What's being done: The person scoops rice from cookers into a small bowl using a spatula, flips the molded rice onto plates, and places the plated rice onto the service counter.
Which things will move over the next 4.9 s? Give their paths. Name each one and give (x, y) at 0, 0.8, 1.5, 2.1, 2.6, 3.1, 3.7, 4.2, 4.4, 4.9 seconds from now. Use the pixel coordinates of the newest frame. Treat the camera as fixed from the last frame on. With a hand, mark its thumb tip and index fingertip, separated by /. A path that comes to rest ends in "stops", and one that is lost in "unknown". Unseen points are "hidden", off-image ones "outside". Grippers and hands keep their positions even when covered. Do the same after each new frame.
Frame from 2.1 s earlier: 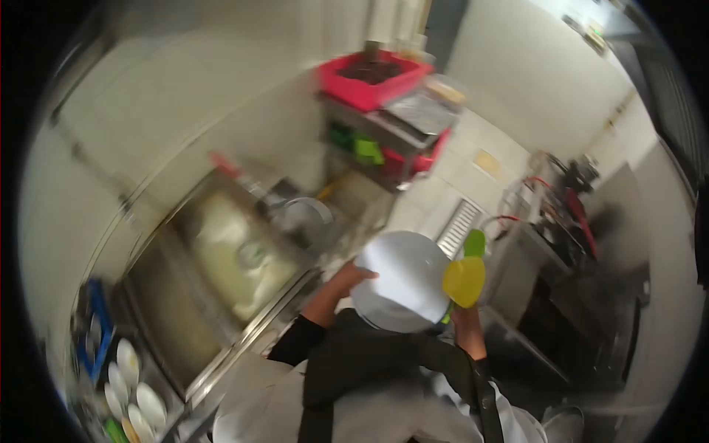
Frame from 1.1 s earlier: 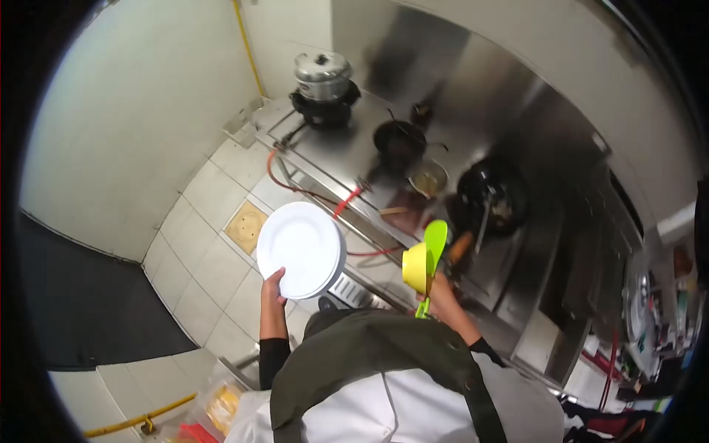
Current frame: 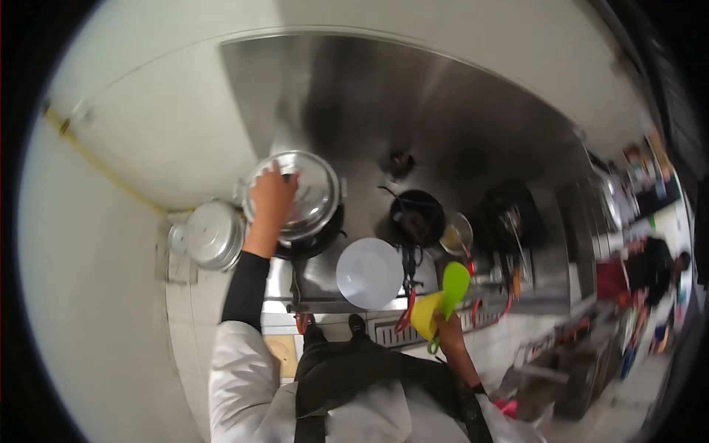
small yellow bowl: (429, 315) (466, 340) (431, 307) (251, 279) (253, 247) (256, 245) (235, 232) (241, 229) (241, 227) (237, 208)
green rice spatula: (451, 298) (487, 334) (446, 289) (319, 175) (320, 185) (312, 200) (316, 173) (297, 188) (292, 198) (303, 181)
steel pot lid with black knob: (294, 193) (446, 205) (419, 222) stops
left hand: (296, 177)/(278, 172) (467, 201)/(465, 192) (423, 286)/(422, 281) (251, 278)/(240, 273) (262, 245)/(249, 241) (265, 242)/(251, 240) (243, 230)/(229, 227) (253, 229)/(237, 221) (254, 226)/(236, 220) (222, 208)/(230, 203)
right hand: (436, 314)/(435, 308) (473, 340)/(472, 334) (444, 307)/(446, 304) (329, 174)/(328, 173) (328, 186)/(320, 185) (312, 205)/(306, 202) (321, 175)/(315, 168) (298, 196)/(290, 188) (294, 205)/(286, 197) (306, 188)/(298, 176)

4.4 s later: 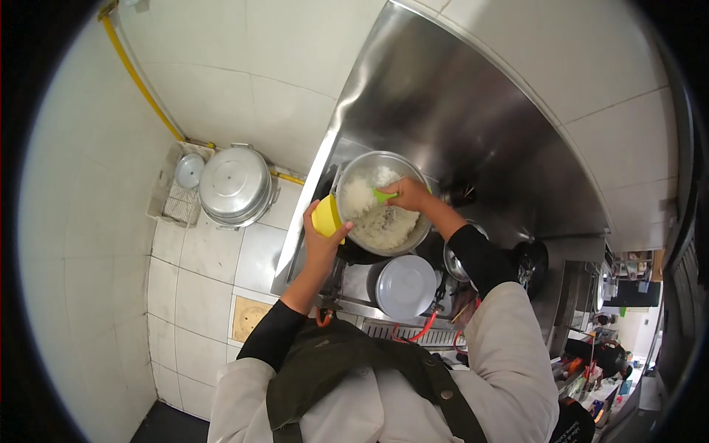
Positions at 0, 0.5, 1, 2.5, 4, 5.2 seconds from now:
small yellow bowl: (328, 218) (348, 202) (412, 195) (308, 243) (298, 248) (344, 209)
green rice spatula: (385, 196) (426, 195) (438, 209) (376, 187) (418, 182) (423, 190)
left hand: (352, 226)/(319, 204) (332, 198)/(331, 186) (405, 179)/(399, 176) (271, 242)/(301, 223) (266, 251)/(292, 232) (323, 204)/(334, 190)
right hand: (386, 206)/(378, 191) (427, 205)/(420, 186) (442, 237)/(438, 220) (384, 201)/(384, 200) (426, 187)/(421, 181) (424, 193)/(417, 185)

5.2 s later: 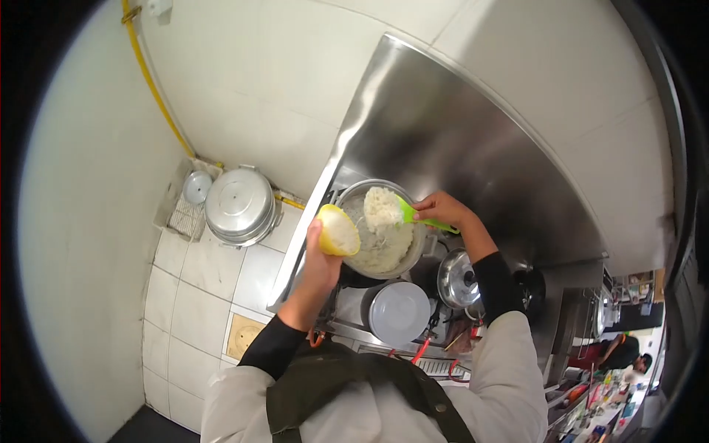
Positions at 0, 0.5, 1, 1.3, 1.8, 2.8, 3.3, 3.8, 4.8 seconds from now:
small yellow bowl: (337, 230) (389, 226) (385, 232) (398, 237) (387, 234) (394, 248) (383, 244) (391, 234) (391, 245)
green rice spatula: (413, 216) (406, 235) (422, 244) (405, 246) (419, 228) (426, 203) (395, 241) (403, 235) (402, 256)
left hand: (317, 224)/(329, 213) (387, 212)/(378, 208) (365, 215)/(390, 215) (386, 215)/(405, 219) (373, 217)/(396, 218) (383, 223)/(400, 229) (363, 215)/(390, 216) (374, 208)/(398, 209) (378, 218)/(400, 224)
right hand: (414, 219)/(408, 212) (421, 260)/(414, 243) (427, 245)/(423, 260) (413, 249)/(406, 265) (419, 221)/(417, 248) (415, 204)/(428, 208) (406, 239)/(404, 258) (412, 235)/(407, 250) (414, 259)/(407, 276)

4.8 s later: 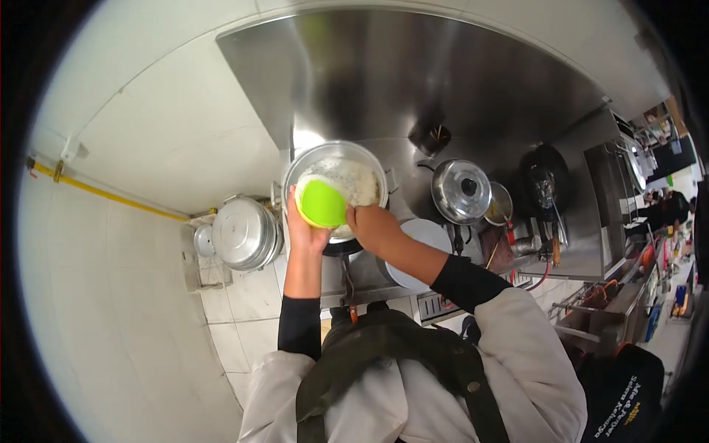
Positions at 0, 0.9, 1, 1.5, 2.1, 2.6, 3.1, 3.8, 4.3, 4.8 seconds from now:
white plate: (420, 250) (420, 250) (420, 250) (418, 253) (415, 257) (410, 256) (413, 252) (429, 277) (493, 266) (491, 256)
small yellow bowl: (320, 205) (429, 292) (431, 289) (432, 244) (476, 310) (461, 358) (448, 363) (454, 359) (491, 367) (521, 347)
green rice spatula: (338, 209) (454, 276) (457, 273) (422, 256) (497, 327) (476, 376) (462, 384) (465, 379) (503, 382) (536, 353)
left hand: (290, 190)/(318, 181) (430, 263)/(440, 284) (429, 260)/(440, 280) (396, 262)/(388, 255) (410, 225)/(411, 224) (410, 228)/(411, 220) (425, 222)/(412, 215) (427, 249)/(424, 255) (483, 267)/(478, 271) (482, 297)/(477, 302)
right hand: (347, 207)/(358, 225) (450, 287)/(442, 290) (452, 283)/(445, 284) (428, 264)/(432, 248) (481, 324)/(484, 324) (462, 367)/(464, 371) (450, 375)/(452, 378) (459, 376)/(455, 375) (496, 382)/(493, 379) (530, 357)/(525, 355)

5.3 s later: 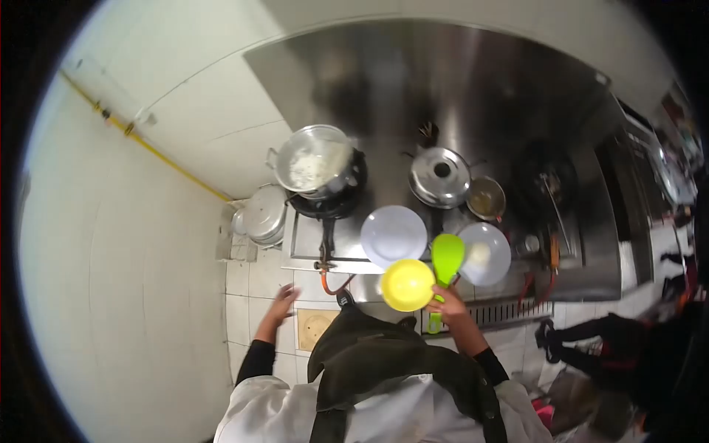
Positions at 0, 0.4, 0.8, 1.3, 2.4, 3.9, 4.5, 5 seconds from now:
small yellow bowl: (408, 285) (294, 250) (256, 195) (268, 189) (259, 185) (285, 137) (246, 149) (235, 166)
green rice spatula: (444, 274) (332, 218) (308, 126) (318, 150) (314, 148) (286, 132) (312, 146) (287, 153)
left hand: (293, 293)/(294, 291) (268, 250)/(302, 239) (250, 200)/(255, 194) (267, 190)/(265, 190) (259, 188)/(255, 185) (281, 138)/(290, 135) (228, 152)/(245, 144) (219, 170)/(234, 162)
right hand: (433, 289)/(430, 286) (321, 240)/(333, 237) (311, 130)/(312, 129) (319, 149)/(322, 143) (313, 151)/(315, 147) (286, 148)/(285, 141) (311, 156)/(313, 152) (294, 158)/(292, 156)

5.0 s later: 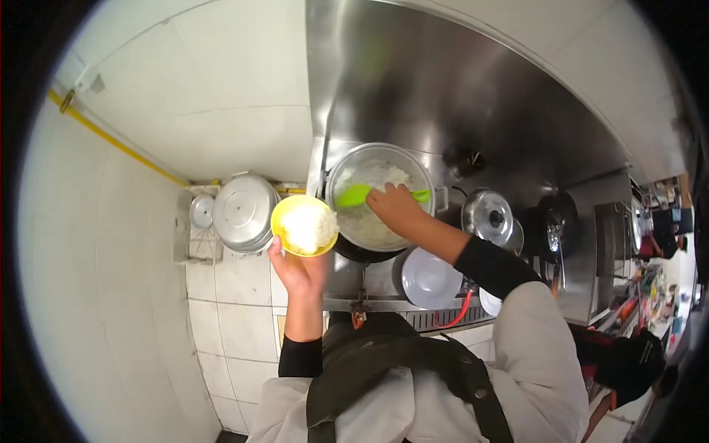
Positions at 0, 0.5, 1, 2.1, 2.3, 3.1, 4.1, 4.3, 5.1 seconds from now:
small yellow bowl: (304, 226) (320, 258) (328, 260) (336, 263) (340, 264) (309, 227) (390, 188) (369, 192) (294, 220)
green rice spatula: (370, 195) (363, 195) (416, 210) (423, 176) (419, 201) (395, 186) (412, 188) (440, 163) (387, 207)
left hand: (273, 238)/(291, 212) (292, 264)/(313, 244) (301, 270)/(322, 245) (309, 266)/(336, 243) (315, 268)/(338, 244) (289, 233)/(298, 212) (369, 176)/(384, 165) (337, 192)/(357, 172) (257, 228)/(278, 202)
right hand: (385, 208)/(380, 203) (378, 206)/(370, 201) (421, 218)/(423, 211) (424, 172)/(425, 172) (422, 199)/(421, 200) (395, 187)/(395, 192) (433, 202)/(418, 181) (448, 179)/(438, 168) (395, 203)/(399, 202)

